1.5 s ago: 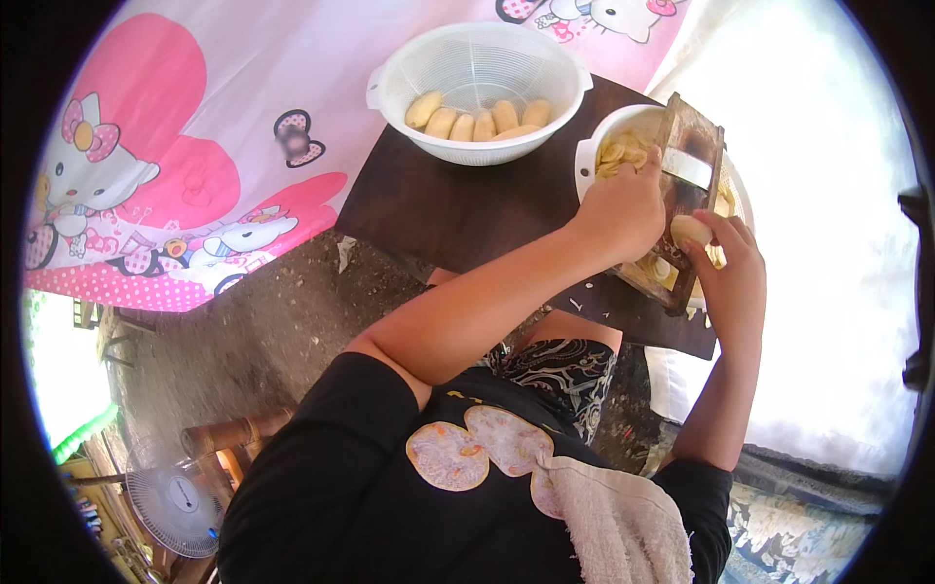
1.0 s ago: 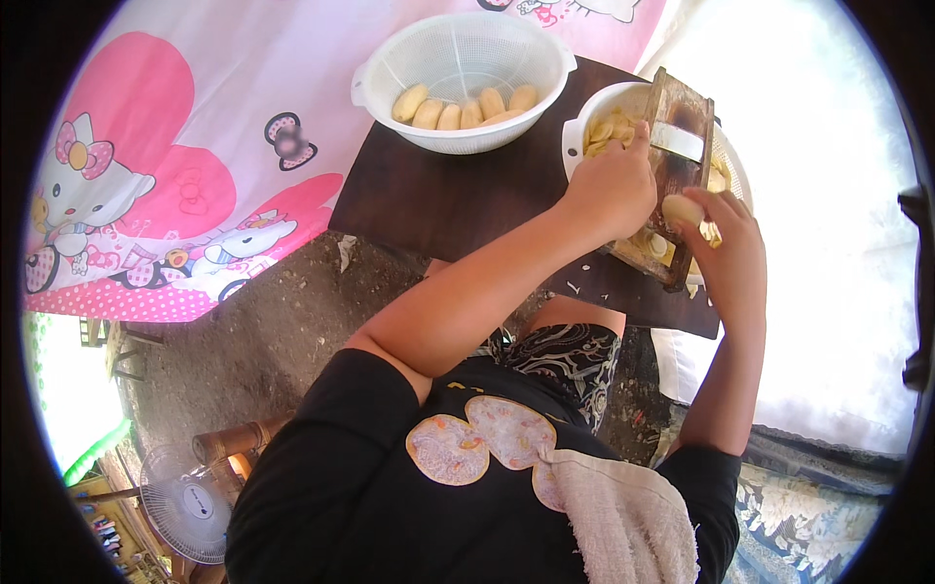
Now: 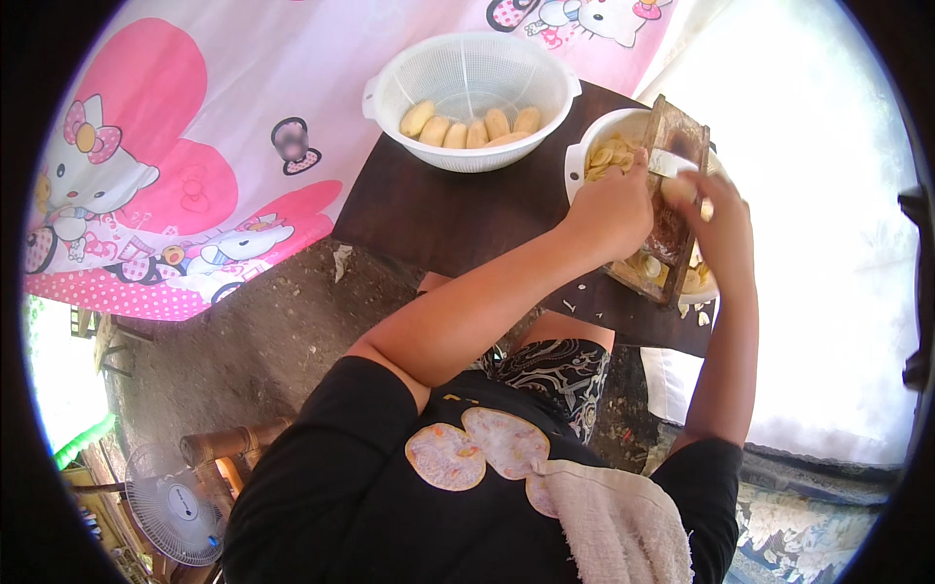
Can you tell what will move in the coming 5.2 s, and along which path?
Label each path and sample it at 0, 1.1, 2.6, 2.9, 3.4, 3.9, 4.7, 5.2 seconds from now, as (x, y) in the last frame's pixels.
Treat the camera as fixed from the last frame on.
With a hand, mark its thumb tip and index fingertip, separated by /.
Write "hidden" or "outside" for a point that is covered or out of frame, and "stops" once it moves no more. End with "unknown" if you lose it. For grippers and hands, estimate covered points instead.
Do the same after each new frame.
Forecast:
wooden mandoline slicer: (666, 201) (662, 198) (660, 191) (661, 97) (627, 125) (652, 178) stops
short peeled banana piece: (678, 191) (669, 215) (689, 140) (709, 56) (672, 78) (674, 125) (662, 163) (656, 191)
left hand: (640, 192)/(629, 152) (637, 189)/(629, 151) (637, 175)/(628, 144) (636, 69)/(643, 54) (606, 98)/(613, 83) (630, 160)/(621, 130) stops
right hand: (681, 200)/(685, 174) (672, 228)/(679, 198) (685, 143)/(695, 123) (705, 148)/(697, 135) (712, 172)/(702, 156) (676, 131)/(680, 114) (663, 173)/(669, 153) (658, 199)/(663, 174)

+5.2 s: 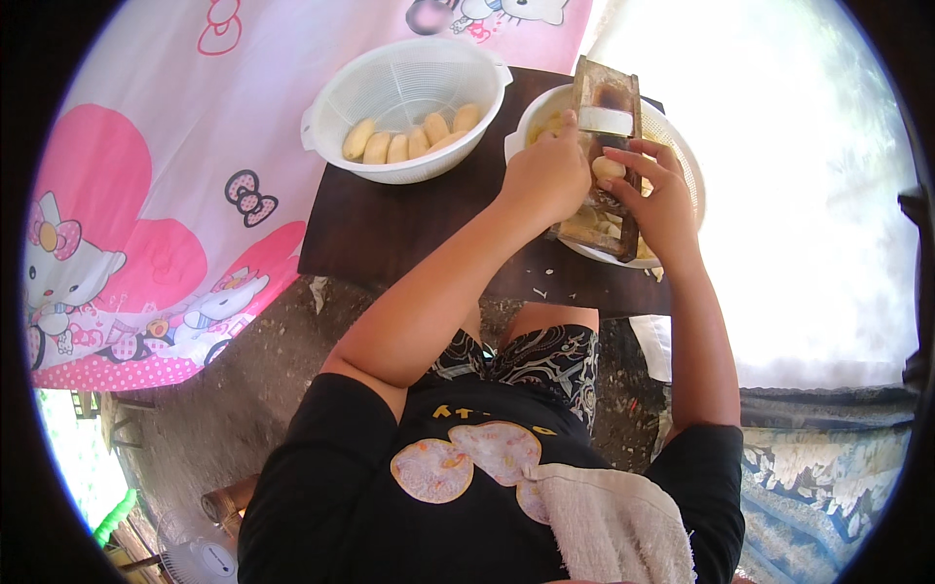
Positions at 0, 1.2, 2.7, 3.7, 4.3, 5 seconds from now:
short peeled banana piece: (608, 169) (612, 120) (609, 132) (611, 115) (600, 116) hidden
right hand: (611, 177)/(612, 152) (607, 124)/(615, 104) (602, 134)/(611, 118) (604, 109)/(606, 108) stops

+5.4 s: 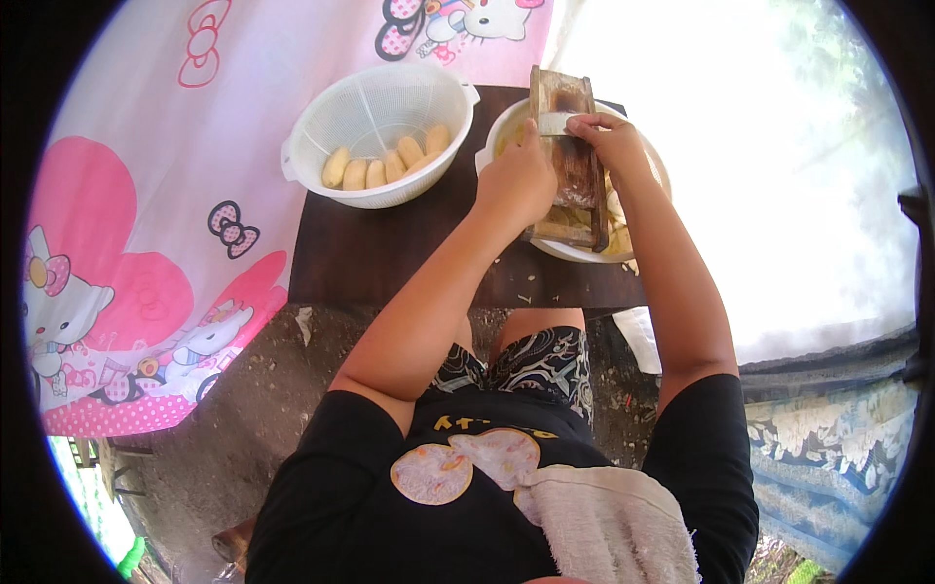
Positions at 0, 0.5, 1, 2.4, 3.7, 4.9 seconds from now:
whole peeled banana: (335, 166) (335, 166) (335, 166) (385, 94) (629, 142) (594, 158)
left hand: (541, 154)/(523, 126) (536, 158)/(519, 126) (523, 155)/(507, 125) (384, 77)/(391, 81) (530, 367)/(550, 348) (545, 162)/(523, 129)
right hand: (569, 126)/(571, 127) (579, 157)/(562, 140) (591, 215)/(570, 196) (687, 196)/(696, 175) (642, 134)/(643, 110) (590, 164)/(610, 117)

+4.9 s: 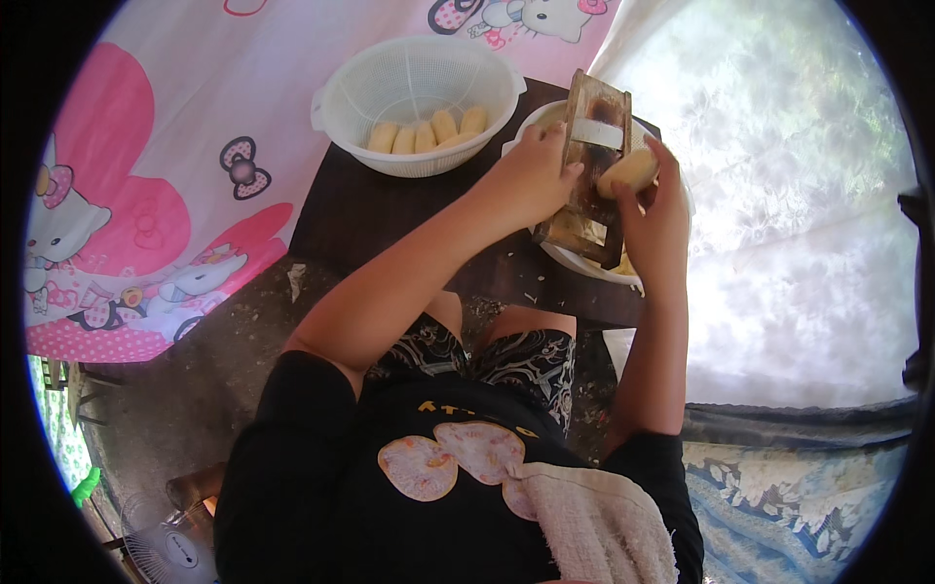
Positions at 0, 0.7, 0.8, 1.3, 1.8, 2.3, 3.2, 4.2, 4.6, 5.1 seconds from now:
wooden mandoline slicer: (590, 169) (583, 137) (579, 91) (581, 99) (630, 221) (627, 216) stops
whole peeled banana: (628, 174) (701, 168) (678, 155) (678, 157) (661, 252) (649, 245) (675, 158) (674, 145) (660, 166) (658, 172)
left hand: (576, 167)/(560, 130) (556, 112)/(562, 105) (543, 69)/(554, 70) (544, 85)/(559, 83) (607, 210)/(603, 175) (609, 207)/(605, 169) (606, 206)/(604, 167) stops
right hand: (620, 178)/(649, 137) (694, 171)/(726, 156) (667, 155)/(693, 139) (669, 154)/(691, 135) (651, 258)/(685, 226) (642, 245)/(674, 211) (662, 164)/(682, 142) (661, 141)/(681, 119) (657, 170)/(675, 145) (646, 182)/(667, 156)

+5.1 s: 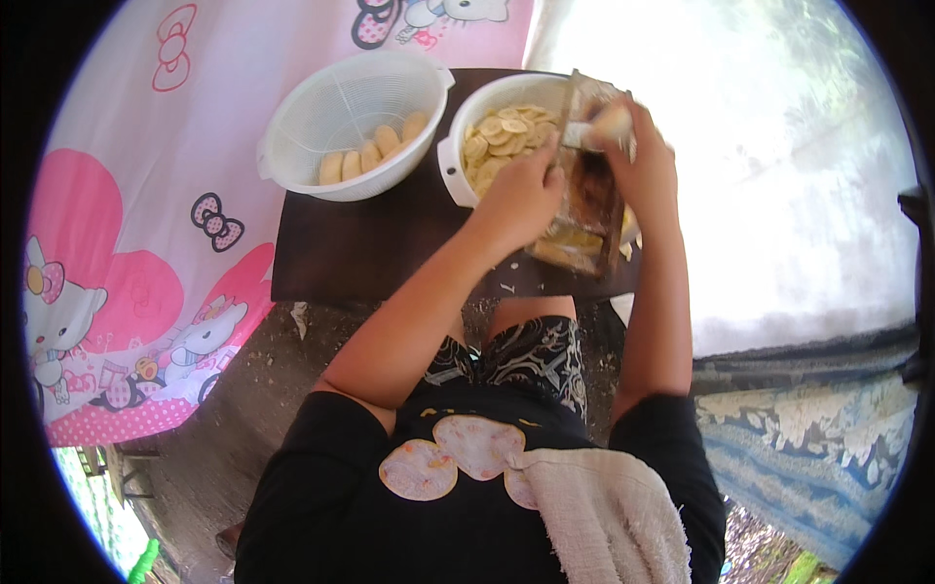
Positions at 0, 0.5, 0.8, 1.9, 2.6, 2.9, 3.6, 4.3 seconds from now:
whole peeled banana: (609, 126) (604, 160) (618, 159) (609, 180) (601, 134) (607, 170) (604, 158) (611, 101)
right hand: (603, 140)/(620, 107) (601, 170)/(616, 130) (617, 161)/(630, 127) (610, 201)/(620, 157) (601, 149)/(612, 114) (602, 179)/(619, 140) (602, 166)/(615, 131) (608, 108)/(620, 84)

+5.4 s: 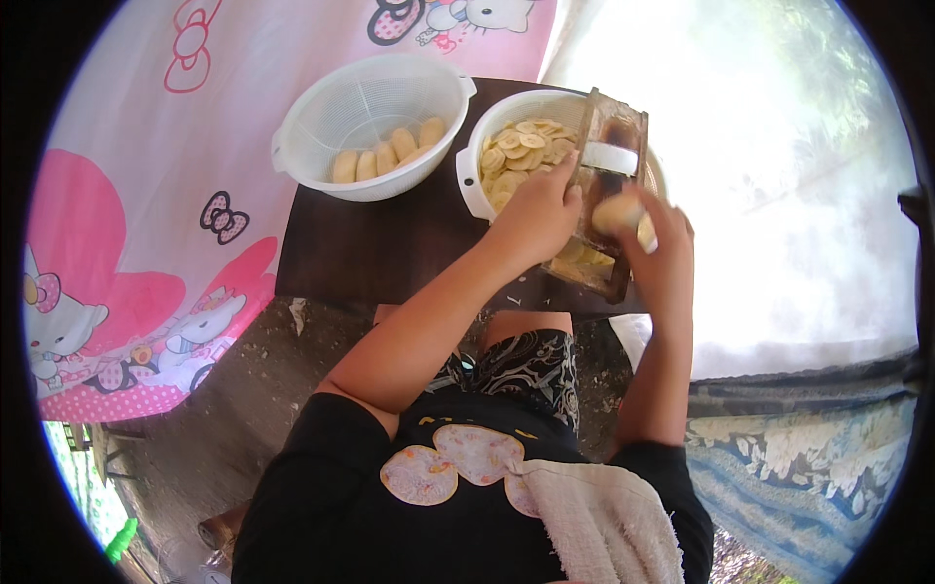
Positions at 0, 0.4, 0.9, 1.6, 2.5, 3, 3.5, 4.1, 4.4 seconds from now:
wooden mandoline slicer: (602, 193) (602, 190) (603, 188) (579, 145) (533, 156) (575, 178) stops
whole peeled banana: (618, 213) (625, 169) (628, 163) (615, 75) (558, 84) (588, 112) (588, 176) (595, 175) (592, 115)
left hand: (575, 187)/(567, 149) (579, 186)/(570, 149) (578, 185)/(570, 148) (554, 123)/(552, 93) (497, 145)/(487, 113) (546, 172)/(540, 139) (549, 171)/(541, 138) (549, 182)/(542, 149) (544, 180)/(539, 147)
right hand: (620, 188)/(631, 155) (627, 183)/(638, 152) (628, 171)/(639, 144) (623, 82)/(632, 60) (624, 143)/(634, 140) (605, 121)/(613, 91) (588, 186)/(596, 156) (596, 182)/(600, 155) (590, 126)/(599, 109)

